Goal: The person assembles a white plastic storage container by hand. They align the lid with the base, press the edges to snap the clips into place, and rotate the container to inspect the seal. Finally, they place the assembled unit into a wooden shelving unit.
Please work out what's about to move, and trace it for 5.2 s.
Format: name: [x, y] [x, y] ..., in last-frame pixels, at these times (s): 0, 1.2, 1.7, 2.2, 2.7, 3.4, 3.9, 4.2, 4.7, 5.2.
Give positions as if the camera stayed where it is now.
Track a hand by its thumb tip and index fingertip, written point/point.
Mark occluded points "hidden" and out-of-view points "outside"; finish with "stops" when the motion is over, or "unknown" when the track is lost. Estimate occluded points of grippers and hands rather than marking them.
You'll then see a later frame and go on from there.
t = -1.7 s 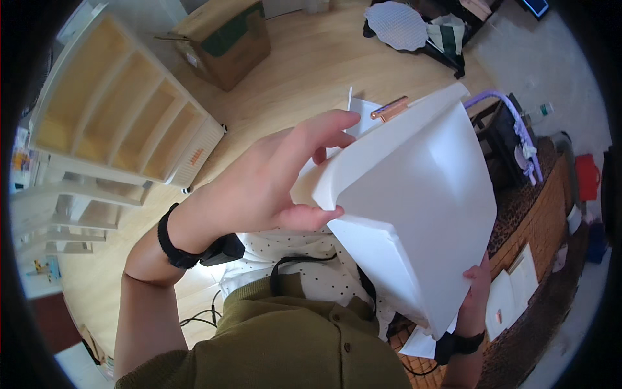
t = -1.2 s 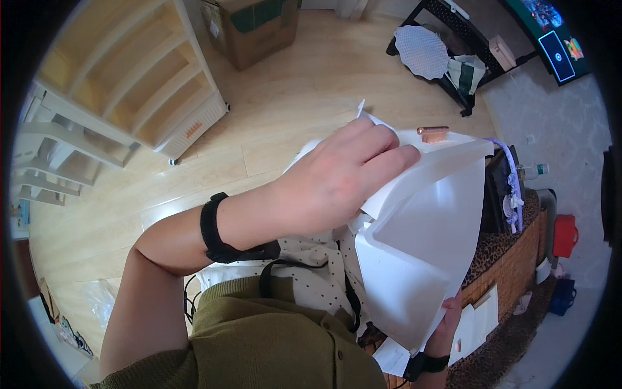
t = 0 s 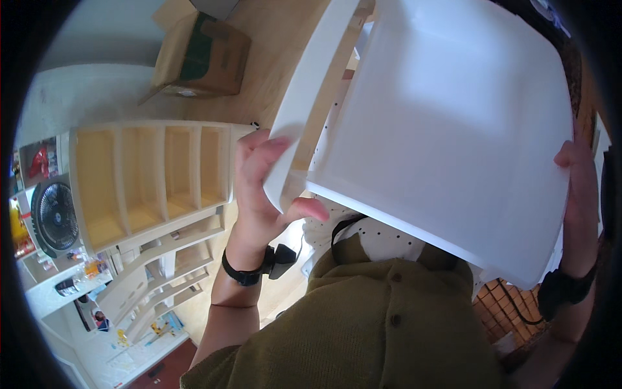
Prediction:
white plastic drawer with ribbed front and copper handle: [428, 131] [398, 63] [317, 11] [427, 27] [409, 79] [432, 54] [401, 130] [390, 134] [386, 122] [384, 113]
left hand: [329, 225]/[278, 140] [216, 121]/[248, 96] [83, 116]/[148, 54] [71, 149]/[282, 98] [524, 258]/[496, 225] outside [282, 98]/[260, 78] [260, 72]/[234, 43] [264, 61]/[273, 41] [269, 50]/[252, 30]
right hand: [558, 165]/[554, 124] [549, 147]/[534, 87] [410, 101]/[405, 77] [463, 127]/[447, 111] [462, 282]/[536, 228] unknown

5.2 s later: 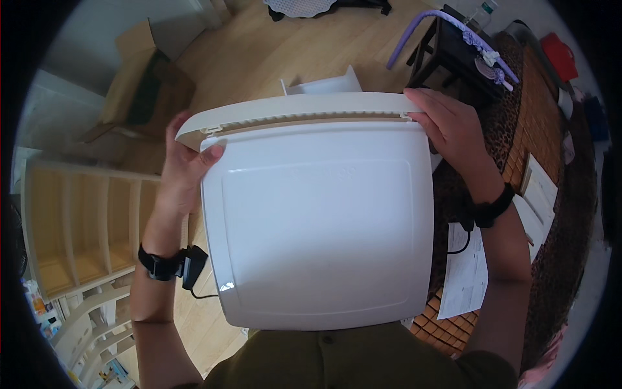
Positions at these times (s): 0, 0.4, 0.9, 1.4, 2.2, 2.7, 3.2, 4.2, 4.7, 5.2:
white plastic drawer with ribbed front and copper handle: [317, 214] [318, 219] [329, 211] [332, 220] [331, 218] [343, 217] [348, 218] [339, 227] stops
left hand: [220, 142]/[205, 110] [342, 138]/[316, 92] [377, 131]/[334, 102] [373, 131]/[331, 106] [387, 136]/[353, 107] [425, 142]/[363, 120] [424, 142]/[372, 126] [411, 129]/[377, 114] [410, 132]/[372, 122] [410, 135]/[372, 130]
right hand: [409, 115]/[410, 92] [408, 115]/[407, 95] [408, 114]/[405, 91] [414, 122]/[411, 100] [426, 132]/[410, 108] [429, 121]/[424, 101] [432, 121]/[427, 99] [431, 118]/[419, 98] [439, 138]/[431, 103] [427, 144]/[419, 110]

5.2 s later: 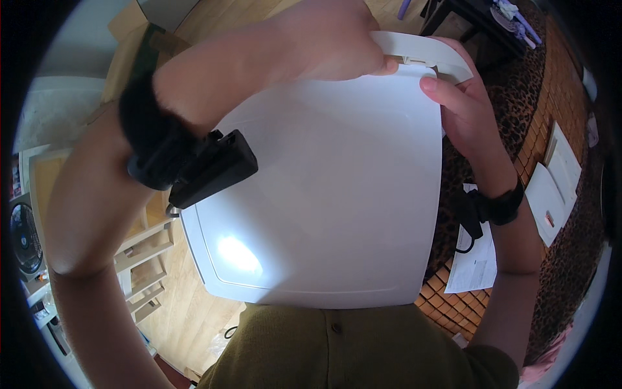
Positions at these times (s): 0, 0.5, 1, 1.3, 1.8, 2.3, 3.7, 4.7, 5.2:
white plastic drawer with ribbed front and copper handle: [319, 175] [315, 173] [282, 170] [265, 174] [242, 171] [239, 169] [245, 167] [252, 177] [244, 177]
left hand: [397, 62]/[351, 61] [392, 73]/[363, 44] [185, 100]/[201, 64] [195, 103]/[202, 69] [194, 99]/[199, 59] [194, 102]/[201, 57] [196, 93]/[209, 61] stops
right hand: [427, 78]/[416, 41] [434, 80]/[427, 50] [424, 78]/[414, 44] [263, 68]/[238, 41] [232, 60]/[203, 50] [232, 55]/[199, 53] [230, 56]/[200, 51] [233, 60]/[210, 46] [202, 67]/[201, 54]

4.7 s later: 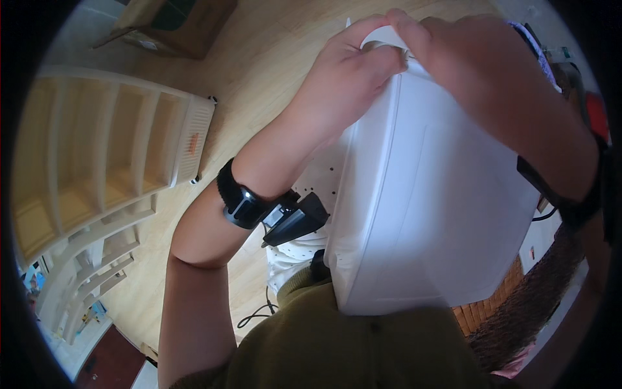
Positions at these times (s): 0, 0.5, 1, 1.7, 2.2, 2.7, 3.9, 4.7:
white plastic drawer with ribbed front and copper handle: [428, 185] [429, 185] [429, 183] [448, 185] [542, 164] [462, 152] [494, 157] [475, 129]
left hand: [402, 60]/[411, 38] [398, 60]/[410, 41] [400, 66]/[401, 39] [377, 200]/[363, 126] [177, 65]/[359, 51] [314, 198]/[323, 95] [272, 231]/[238, 131] [276, 234]/[236, 132]
right hand: [451, 65]/[418, 24] [460, 62]/[437, 36] [459, 77]/[428, 26] [498, 242]/[492, 204] [535, 224]/[552, 191] [505, 195]/[518, 159] [544, 275]/[552, 187] [512, 245]/[523, 205]

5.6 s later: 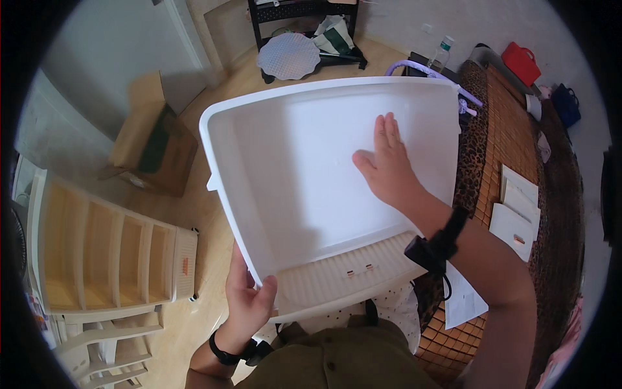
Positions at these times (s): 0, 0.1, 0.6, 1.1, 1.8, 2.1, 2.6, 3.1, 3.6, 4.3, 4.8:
white plastic drawer with ribbed front and copper handle: [330, 190] [338, 190] [336, 184] [338, 185] [357, 184] [358, 184] [357, 184] [360, 183] [348, 188] [362, 189] [389, 194]
left hand: [267, 278]/[246, 227] [267, 277]/[248, 225] [259, 259]/[240, 203] [257, 253]/[242, 196] [269, 257]/[258, 196] [271, 258]/[257, 196] [268, 256]/[256, 194] [270, 257]/[265, 194] [265, 251]/[248, 190] [270, 250]/[261, 183] [287, 258]/[294, 187]
right hand: [359, 156]/[384, 118] [353, 157]/[379, 121] [335, 205]/[334, 179] [443, 134]/[440, 106] [374, 183]/[370, 139] [377, 179]/[363, 140] [375, 178]/[368, 136] [370, 175]/[354, 141] [379, 190]/[362, 174] [402, 204]/[418, 188] [372, 178]/[400, 159]

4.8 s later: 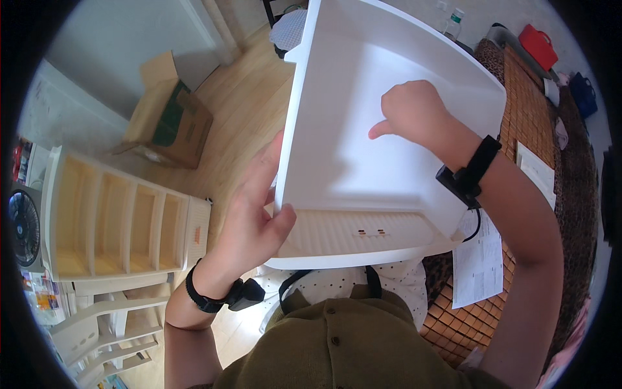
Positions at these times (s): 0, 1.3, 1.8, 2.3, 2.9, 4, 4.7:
white plastic drawer with ribbed front and copper handle: [384, 141] [344, 136] [262, 140] [257, 158] [273, 153] [309, 138] [179, 192]
left hand: [281, 206]/[286, 132] [269, 195]/[262, 138] [218, 225]/[195, 170] [212, 242]/[189, 209] [165, 137]/[165, 143] [148, 183]/[163, 180] [189, 251]/[191, 250]
right hand: [375, 135]/[404, 118] [485, 185]/[490, 153] [440, 160]/[441, 123] [436, 115]/[444, 89] [456, 69]/[461, 43] [455, 9]/outside [205, 109]/[205, 110]

